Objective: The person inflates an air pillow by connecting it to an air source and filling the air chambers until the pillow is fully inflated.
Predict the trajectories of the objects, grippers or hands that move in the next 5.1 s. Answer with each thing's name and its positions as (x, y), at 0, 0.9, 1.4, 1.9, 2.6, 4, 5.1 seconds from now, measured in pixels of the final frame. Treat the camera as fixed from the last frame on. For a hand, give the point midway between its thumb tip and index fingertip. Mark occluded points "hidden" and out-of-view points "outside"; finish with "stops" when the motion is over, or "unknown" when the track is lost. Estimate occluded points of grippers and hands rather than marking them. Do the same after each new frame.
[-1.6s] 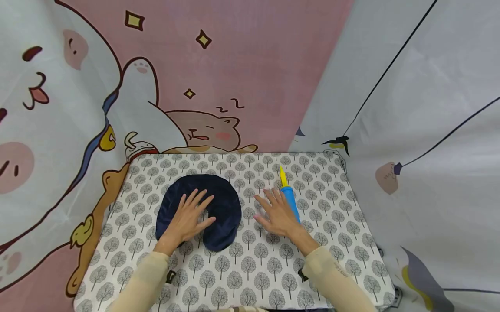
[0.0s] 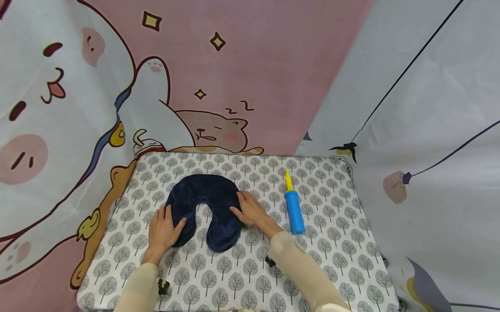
navy U-shaped inflatable neck pillow: (205, 193) (205, 194) (204, 194) (208, 194) (225, 196) (226, 195) (229, 195)
left hand: (181, 212) (181, 212) (180, 209) (182, 202) (200, 184) (221, 231) (208, 224)
right hand: (239, 199) (237, 199) (237, 204) (238, 210) (239, 227) (250, 199) (249, 210)

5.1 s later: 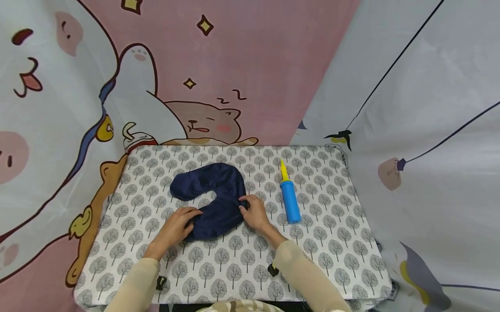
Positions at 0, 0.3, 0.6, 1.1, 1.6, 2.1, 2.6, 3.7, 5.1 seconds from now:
left hand: (203, 218) (206, 219) (228, 221) (242, 221) (242, 221) (238, 217) (238, 217) (236, 217) (249, 213)
right hand: (245, 202) (250, 200) (254, 208) (256, 216) (254, 219) (249, 216) (249, 213) (254, 209) (257, 207)

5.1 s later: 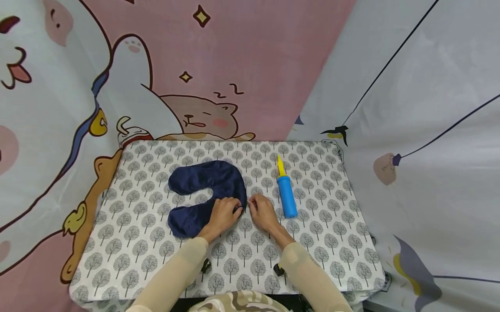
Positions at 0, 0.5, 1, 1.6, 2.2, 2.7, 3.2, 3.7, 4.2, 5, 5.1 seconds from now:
navy U-shaped inflatable neck pillow: (223, 187) (223, 188) (225, 192) (228, 197) (229, 191) (229, 191) (229, 194) (230, 196) (229, 195) (231, 204) (231, 204)
left hand: (246, 208) (245, 210) (243, 216) (237, 225) (254, 207) (255, 207) (254, 213) (256, 216) (253, 213) (242, 199) (239, 199)
right hand: (255, 202) (255, 199) (257, 194) (260, 192) (262, 193) (263, 193) (263, 191) (262, 182) (259, 180) (260, 204) (259, 206)

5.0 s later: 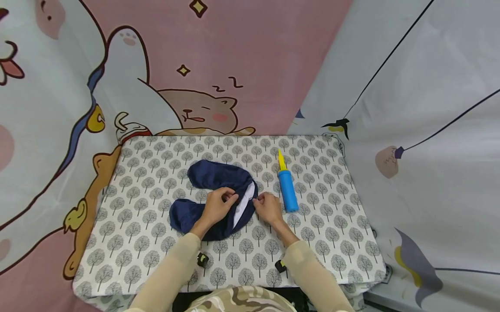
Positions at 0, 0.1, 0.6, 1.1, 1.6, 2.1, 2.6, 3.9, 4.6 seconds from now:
left hand: (243, 195) (240, 194) (227, 187) (228, 190) (237, 193) (244, 205) (242, 210) (241, 212) (245, 207)
right hand: (261, 199) (260, 201) (266, 194) (267, 194) (257, 199) (248, 205) (247, 205) (249, 202) (252, 199)

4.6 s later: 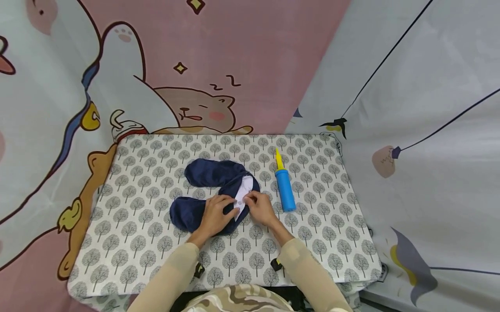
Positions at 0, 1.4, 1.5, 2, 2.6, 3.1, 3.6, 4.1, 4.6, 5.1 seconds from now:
blue hand pump with yellow nozzle: (284, 183) (284, 183) (284, 183) (284, 183) (284, 183) (284, 182) (284, 181) (284, 185) (281, 190) (279, 199)
left hand: (243, 206) (243, 201) (243, 201) (243, 201) (244, 198) (243, 193) (243, 194) (244, 190) (242, 185) (243, 185)
right hand: (249, 199) (247, 197) (247, 197) (248, 195) (263, 186) (290, 182) (291, 182) (291, 188) (290, 194) (287, 201)

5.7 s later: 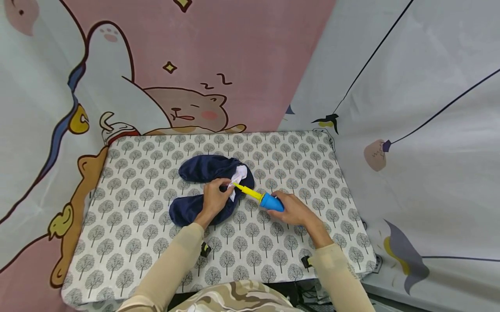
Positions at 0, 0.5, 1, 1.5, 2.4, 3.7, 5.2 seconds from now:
blue hand pump with yellow nozzle: (271, 203) (271, 204) (271, 203) (270, 206) (268, 208) (268, 203) (264, 195)
left hand: (238, 184) (237, 184) (237, 184) (237, 185) (237, 185) (245, 188) (256, 190)

